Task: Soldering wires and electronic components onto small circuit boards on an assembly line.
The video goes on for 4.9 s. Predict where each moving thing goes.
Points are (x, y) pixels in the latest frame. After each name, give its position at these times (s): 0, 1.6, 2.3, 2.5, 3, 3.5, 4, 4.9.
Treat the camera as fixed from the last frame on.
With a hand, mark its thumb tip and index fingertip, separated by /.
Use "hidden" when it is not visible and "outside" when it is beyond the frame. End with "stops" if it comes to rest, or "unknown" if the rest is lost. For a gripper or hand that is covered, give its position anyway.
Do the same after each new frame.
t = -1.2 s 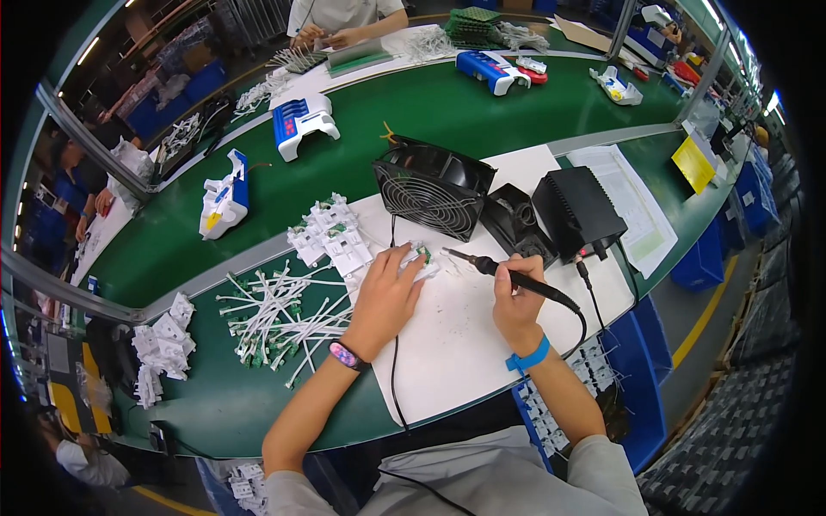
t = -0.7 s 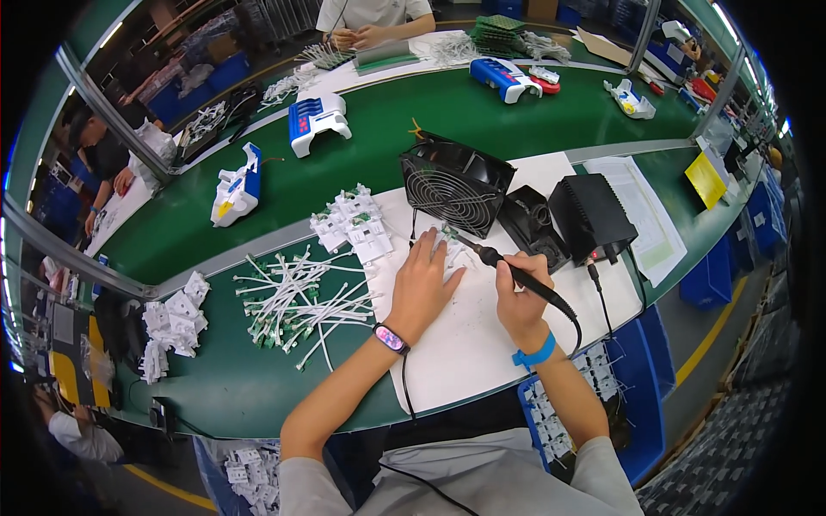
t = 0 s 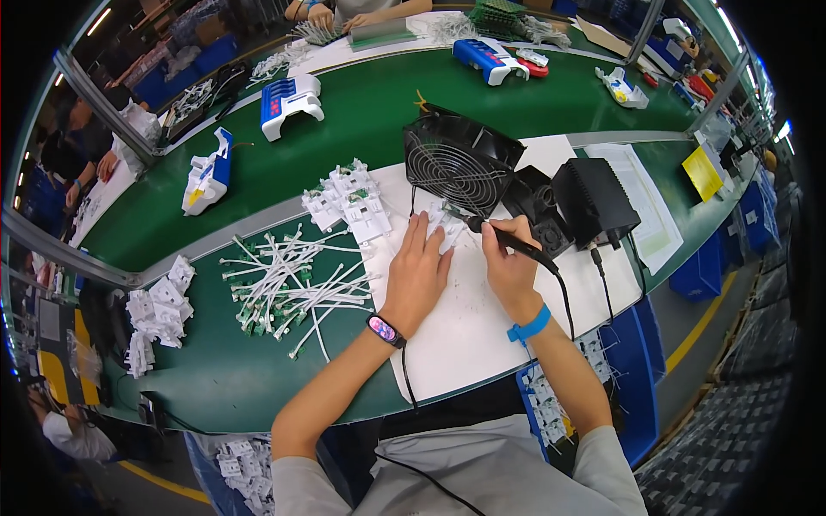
black soldering iron: (501, 235) (510, 237) (560, 254) (620, 238) (571, 199) (567, 205) stops
white plastic housing with green board: (445, 226) (442, 225) (444, 225) (444, 224) (444, 224) (443, 224) (446, 226) (307, 214)
right hand: (480, 227)/(491, 228) (499, 227)/(506, 229) (563, 247)/(562, 253) (627, 234)/(624, 238) (561, 193)/(562, 198) (555, 200)/(558, 195) (570, 236)/(577, 222) (565, 243)/(561, 237)

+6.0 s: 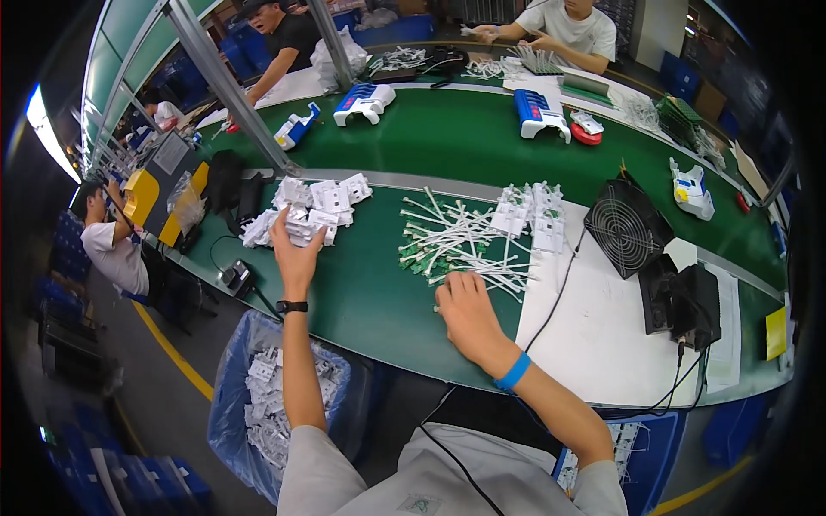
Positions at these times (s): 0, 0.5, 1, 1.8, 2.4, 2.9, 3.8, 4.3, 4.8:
black soldering iron: (679, 289) (679, 289) (679, 289) (679, 289) (679, 289) (679, 289) (682, 298) (688, 306) (682, 297)
white plastic housing: (298, 227) (414, 248) (476, 262) (497, 284) (519, 292) (558, 293) (586, 269) (590, 269) (594, 268)
small green circuit board with white wire: (445, 304) (485, 266) (502, 287) (527, 311) (541, 317) (573, 291) (595, 268) (598, 263) (601, 262)
left hand: (322, 227)/(290, 209) (389, 220)/(440, 205) (469, 274)/(505, 221) (487, 285)/(530, 257) (519, 277)/(545, 262) (572, 296)/(573, 287) (594, 269)/(592, 246) stops
right hand: (449, 310)/(443, 295) (486, 254)/(494, 247) (510, 266)/(506, 265) (530, 298)/(522, 299) (548, 291)/(535, 294) (586, 299)/(586, 305) (669, 294)/(688, 293) (688, 296)/(689, 293) (677, 282)/(681, 286)

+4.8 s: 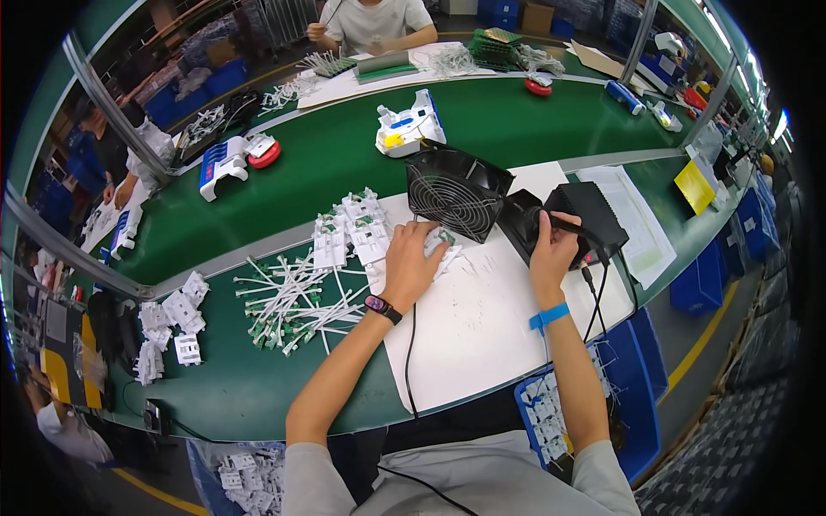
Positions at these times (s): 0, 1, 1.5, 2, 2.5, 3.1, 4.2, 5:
black soldering iron: (558, 222) (547, 201) (546, 201) (587, 237) (519, 264) (511, 246) (510, 254) (507, 247)
black soldering iron stand: (524, 224) (518, 201) stops
left hand: (443, 243)/(434, 226) (442, 245)/(430, 224) (442, 245)/(427, 221) (442, 245)/(434, 230) (443, 263)/(430, 233) (437, 278)/(432, 245) (436, 278)/(445, 244) (435, 278)/(445, 245)
right hand: (542, 213)/(550, 213) (535, 192)/(535, 193) (533, 190)/(536, 195) (584, 220)/(586, 231) (510, 261)/(521, 257) (500, 239)/(509, 240) (498, 247)/(504, 252) (499, 238)/(503, 244)

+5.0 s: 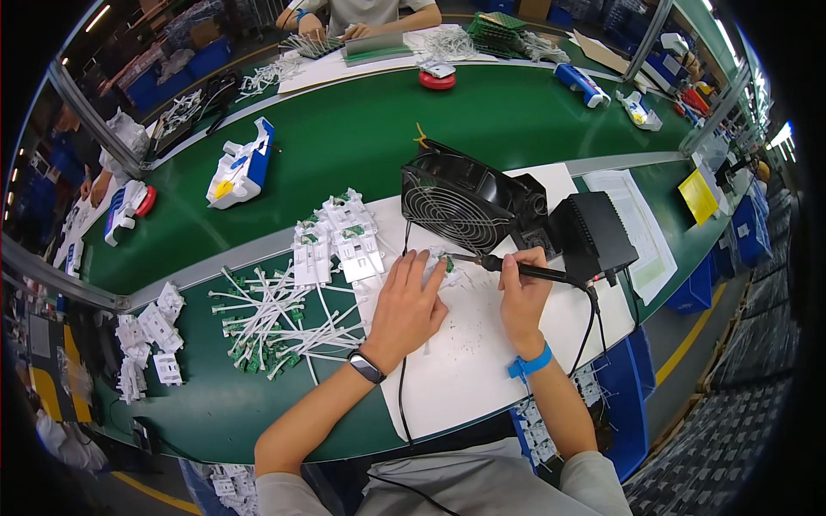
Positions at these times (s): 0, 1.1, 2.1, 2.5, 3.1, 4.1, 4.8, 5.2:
black soldering iron: (514, 267) (522, 266) (525, 273) (527, 277) (501, 279) (494, 277) (505, 278) (512, 280)
right hand: (505, 254)/(508, 261) (512, 255)/(515, 259) (515, 260)/(519, 266) (517, 264)/(522, 271) (484, 272)/(494, 273) (481, 268)/(491, 271) unknown

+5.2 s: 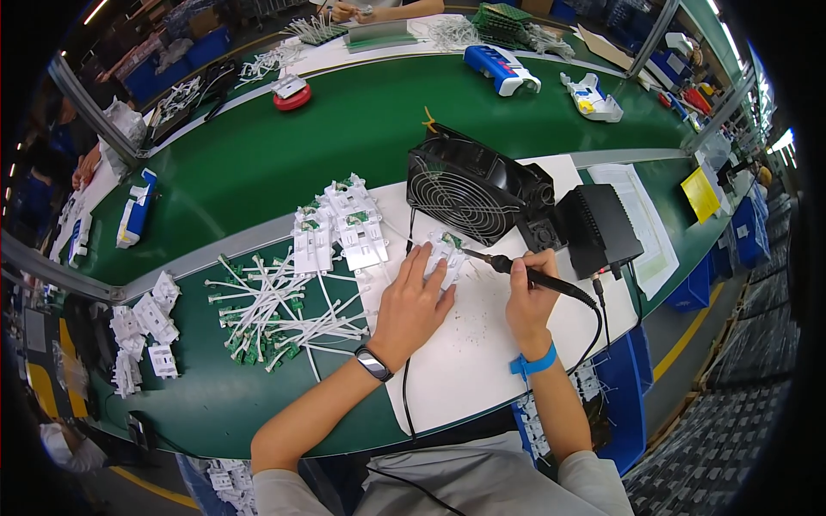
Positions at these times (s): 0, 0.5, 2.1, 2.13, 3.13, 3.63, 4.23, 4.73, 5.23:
black soldering iron: (520, 271) (549, 283) (569, 210) stops
white plastic housing: (447, 255) (448, 255) (442, 261) (441, 260) (372, 267) (372, 293) stops
white plastic housing: (163, 361) (163, 361) (163, 361) (163, 361) (163, 361) (163, 361) (172, 363) (174, 365) (246, 343)
small green circuit board with white wire: (452, 240) (453, 241) (446, 246) (443, 243) (365, 242) (371, 263) stops
left hand: (447, 288)/(442, 264) (447, 288)/(442, 263) (445, 288)/(436, 264) (441, 285)/(431, 260) (395, 275)/(367, 259) (237, 312)/(198, 300) (174, 366)/(164, 361) (174, 372)/(169, 378) (236, 335)/(240, 317)
right hand: (511, 258)/(520, 267) (552, 272)/(553, 284) (517, 290)/(521, 288) (515, 291)/(519, 289) (503, 296)/(505, 297) (512, 295)/(510, 298) (309, 352)/(301, 347) (284, 332)/(291, 332) (292, 328)/(294, 324)

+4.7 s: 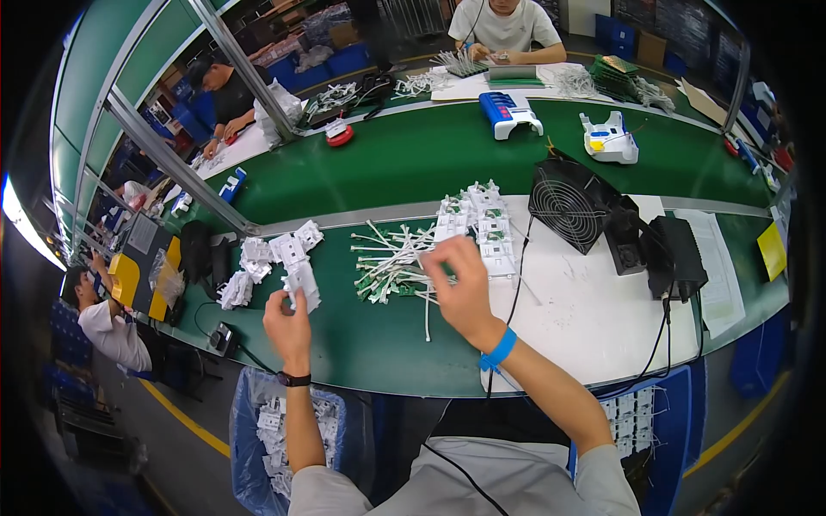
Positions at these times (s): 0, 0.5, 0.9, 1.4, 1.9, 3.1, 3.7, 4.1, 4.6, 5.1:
white plastic housing: (301, 286) (397, 261) (425, 273) (436, 301) (438, 319) (462, 301) (500, 240) (526, 267) (561, 263) (556, 267)
small green circuit board with white wire: (427, 284) (443, 273) (495, 267) (462, 299) (468, 304) (494, 300) (516, 239) (537, 254) (568, 261) (560, 259)
left hand: (299, 291)/(290, 296) (390, 255)/(395, 247) (413, 278)/(419, 282) (432, 272)/(442, 300) (453, 287)/(451, 325) (482, 297)/(474, 283) (510, 231)/(499, 226) (533, 260)/(518, 238) (564, 266)/(558, 247) (558, 280)/(550, 249)
right hand: (428, 261)/(434, 261) (444, 247)/(444, 247) (497, 241)/(496, 243) (477, 296)/(479, 291) (479, 302)/(482, 300) (487, 287)/(492, 290) (528, 270)/(520, 253) (576, 306)/(580, 278) (631, 236)/(636, 226) (643, 228)/(645, 231)

